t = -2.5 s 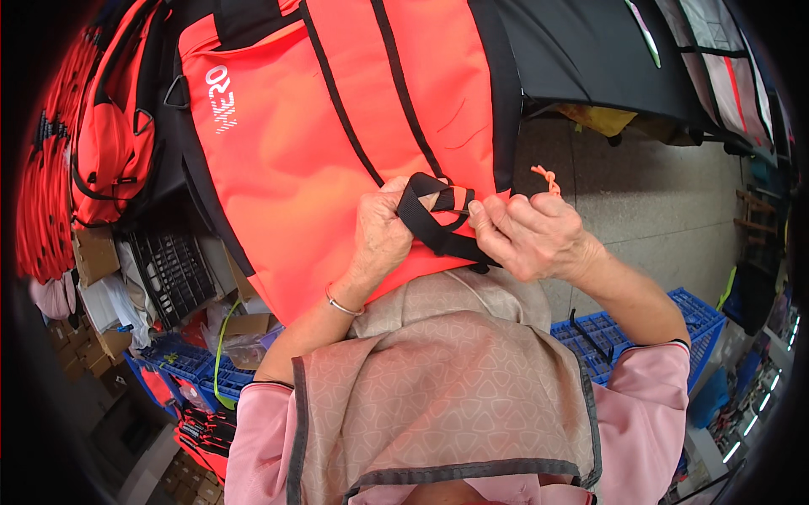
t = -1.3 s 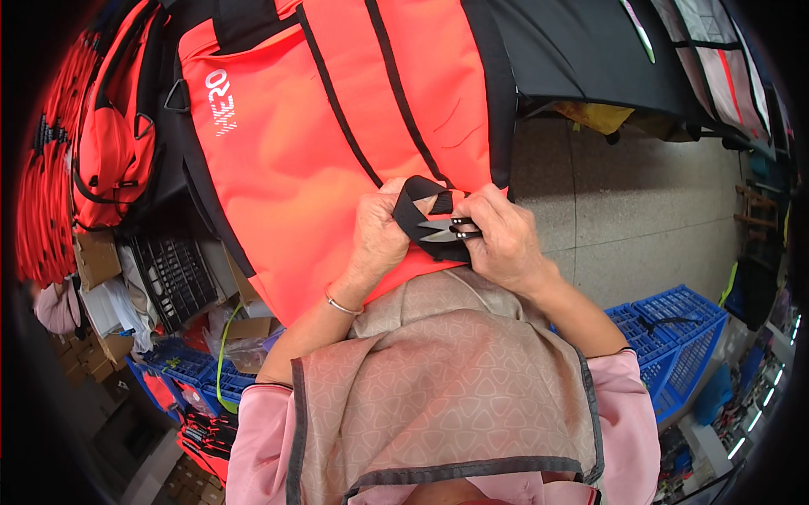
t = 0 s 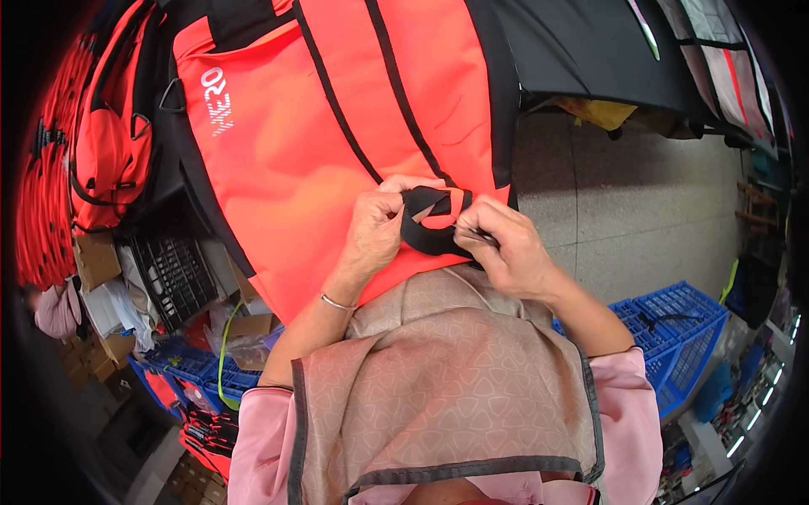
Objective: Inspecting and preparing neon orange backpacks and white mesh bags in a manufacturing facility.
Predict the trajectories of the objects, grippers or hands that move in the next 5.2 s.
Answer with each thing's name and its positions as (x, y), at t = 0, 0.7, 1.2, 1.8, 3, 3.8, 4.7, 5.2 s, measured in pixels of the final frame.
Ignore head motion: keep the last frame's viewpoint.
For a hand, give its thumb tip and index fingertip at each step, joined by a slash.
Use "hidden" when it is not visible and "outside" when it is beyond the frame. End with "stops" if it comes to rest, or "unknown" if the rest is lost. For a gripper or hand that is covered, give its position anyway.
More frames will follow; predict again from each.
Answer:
black-handled thread snips: (482, 236) (455, 240) (518, 247) (503, 221) (487, 144) (505, 233) (517, 207) (479, 169)
left hand: (434, 207)/(439, 202) (434, 207)/(438, 207) (432, 203)/(436, 201) (437, 221)/(445, 202) (443, 235)/(446, 213) (447, 215)/(453, 193) (429, 218)/(440, 215) (418, 235)/(417, 231)
right hand: (464, 240)/(468, 234) (467, 225)/(465, 215) (486, 246)/(495, 249) (473, 217)/(477, 201) (468, 164)/(470, 163) (476, 257)/(476, 223) (484, 221)/(487, 181) (459, 198)/(466, 196)

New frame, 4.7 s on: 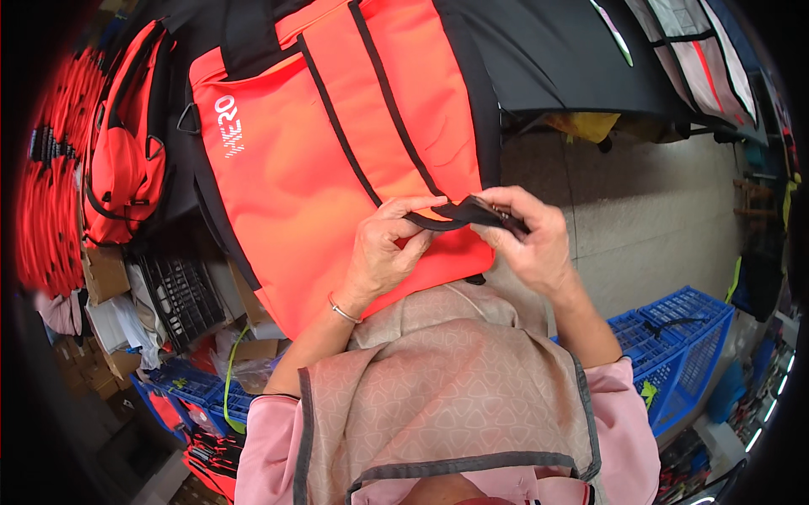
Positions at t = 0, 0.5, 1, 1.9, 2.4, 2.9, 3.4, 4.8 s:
black-handled thread snips: (506, 217) (470, 186) (465, 183) (495, 259) (490, 257) (508, 258) (492, 258) (494, 257)
left hand: (427, 233)/(436, 230) (417, 250)/(416, 246) (426, 250)/(429, 246) (438, 251)/(454, 243) (438, 254)/(455, 244) (434, 252)/(451, 246) stops
right hand: (476, 232)/(477, 195) (453, 213)/(460, 211) (444, 210)/(464, 215) (491, 264)/(506, 258) (487, 264)/(501, 258) (498, 259)/(511, 256) (486, 266)/(501, 259) (488, 263)/(501, 257)

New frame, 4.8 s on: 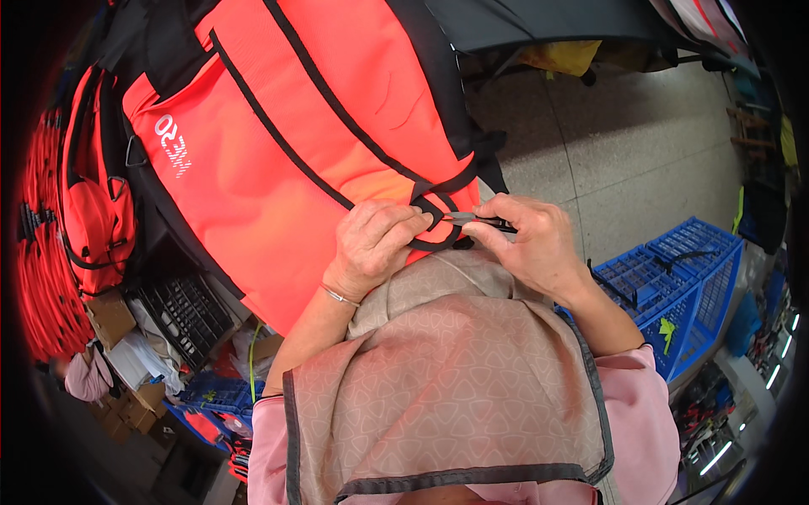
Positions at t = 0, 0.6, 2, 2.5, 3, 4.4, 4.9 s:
neon orange HERO backpack: (303, 146) (305, 145) (305, 146) (309, 146) (304, 143) (320, 123) (300, 126)
black-handled thread snips: (478, 220) (499, 200) (494, 206) (474, 218) (479, 206) (281, 7) outside
left hand: (412, 224)/(425, 217) (409, 226)/(423, 215) (413, 222)/(420, 220) (408, 226)/(421, 218) (411, 225)/(423, 217) (191, 171)/(147, 158) (220, 106)/(213, 104)
right hand: (472, 228)/(485, 218) (483, 209)/(500, 204) (483, 213)/(494, 206) (470, 225)/(478, 214) (483, 218)/(491, 204) (274, 6)/outside (274, 2)/outside

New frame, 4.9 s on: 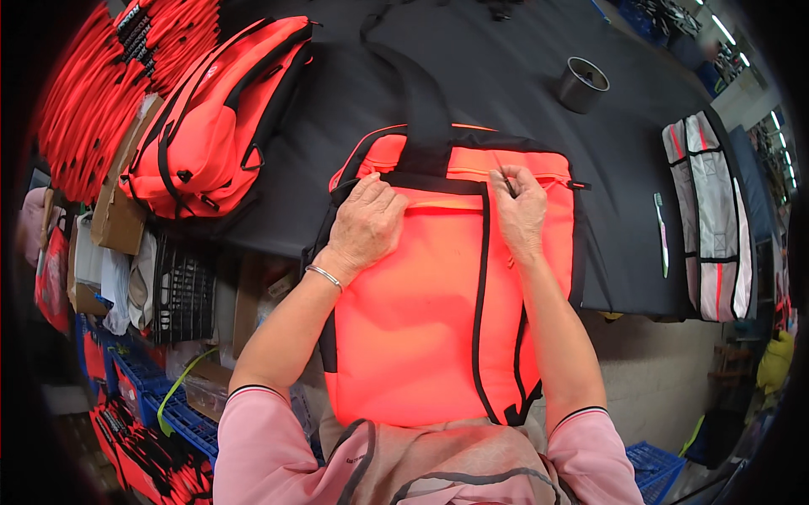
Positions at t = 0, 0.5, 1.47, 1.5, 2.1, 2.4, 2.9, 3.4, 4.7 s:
neon orange HERO backpack: (449, 280) (449, 275) (486, 305) (487, 306) (455, 296) (454, 291) stops
black-handled thread snips: (507, 181) (468, 99) (533, 261) (528, 260) (516, 330) (509, 355) (502, 355) stops
left hand: (401, 210)/(401, 204) (410, 207)/(397, 210) (469, 269)/(482, 248) (473, 287)/(486, 265) (472, 355)/(471, 332) (472, 354)/(475, 339) (473, 357)/(476, 335) (469, 356)/(475, 339) (467, 367)/(472, 345)
right hand: (491, 172)/(495, 174) (455, 102)/(459, 115) (513, 252)/(524, 231) (508, 264)/(519, 246) (495, 307)/(485, 295) (506, 359)/(513, 347) (497, 357)/(508, 351) (497, 357)/(505, 352) (501, 360)/(515, 356)

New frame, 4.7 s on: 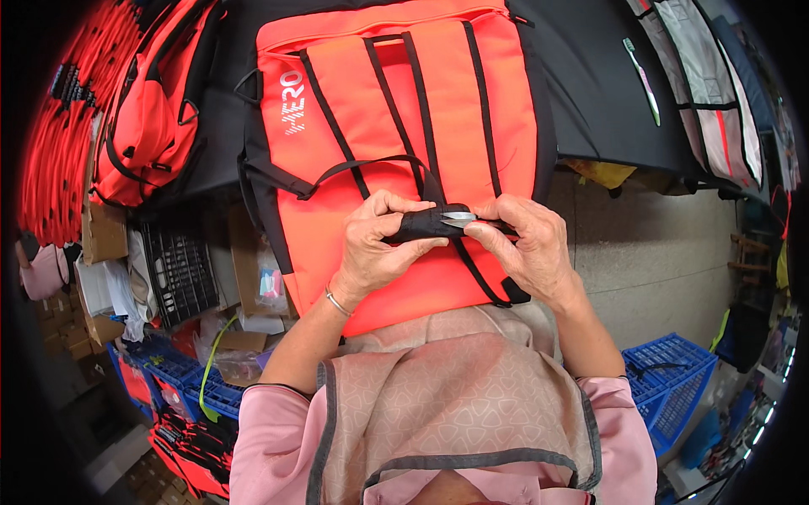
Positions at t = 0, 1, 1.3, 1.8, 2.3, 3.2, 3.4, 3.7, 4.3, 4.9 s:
black-handled thread snips: (473, 221) (476, 222) (473, 219) (476, 224) (449, 232) (483, 215) (493, 207) (481, 211) (481, 220) (483, 238)
left hand: (440, 244)/(436, 216) (441, 242)/(439, 216) (438, 246)/(438, 221) (443, 247)/(444, 223) (439, 231)/(440, 203) (445, 229)/(440, 203) (445, 230)/(440, 204) (446, 237)/(444, 208) (441, 245)/(443, 219) (428, 267)/(431, 247)
right hand: (470, 225)/(489, 220) (473, 230)/(486, 219) (472, 228)/(486, 218) (477, 228)/(490, 220) (467, 225)/(462, 210) (471, 228)/(486, 218) (484, 216)/(495, 206) (476, 219)/(490, 208) (479, 231)/(494, 219) (482, 244)/(493, 232)

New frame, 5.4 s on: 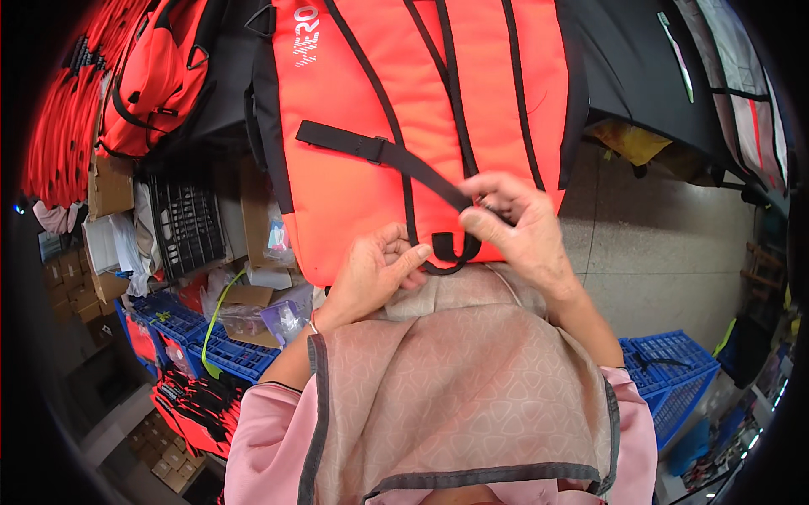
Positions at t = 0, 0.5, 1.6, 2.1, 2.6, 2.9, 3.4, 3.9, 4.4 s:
black-handled thread snips: (494, 211) (418, 324) (479, 236) (480, 236) (481, 228) (505, 211) (506, 235) (492, 243) (494, 252)
left hand: (426, 246)/(422, 239) (428, 244)/(435, 223) (445, 265)/(452, 225) (446, 267)/(452, 231) (449, 260)/(455, 225) stops
right hand: (460, 223)/(461, 201) (427, 331)/(416, 313) (479, 249)/(493, 232) (477, 249)/(493, 231) (475, 236)/(484, 223) (509, 215)/(500, 208) (498, 249)/(516, 231) (488, 258)/(505, 235) (484, 265)/(489, 244)

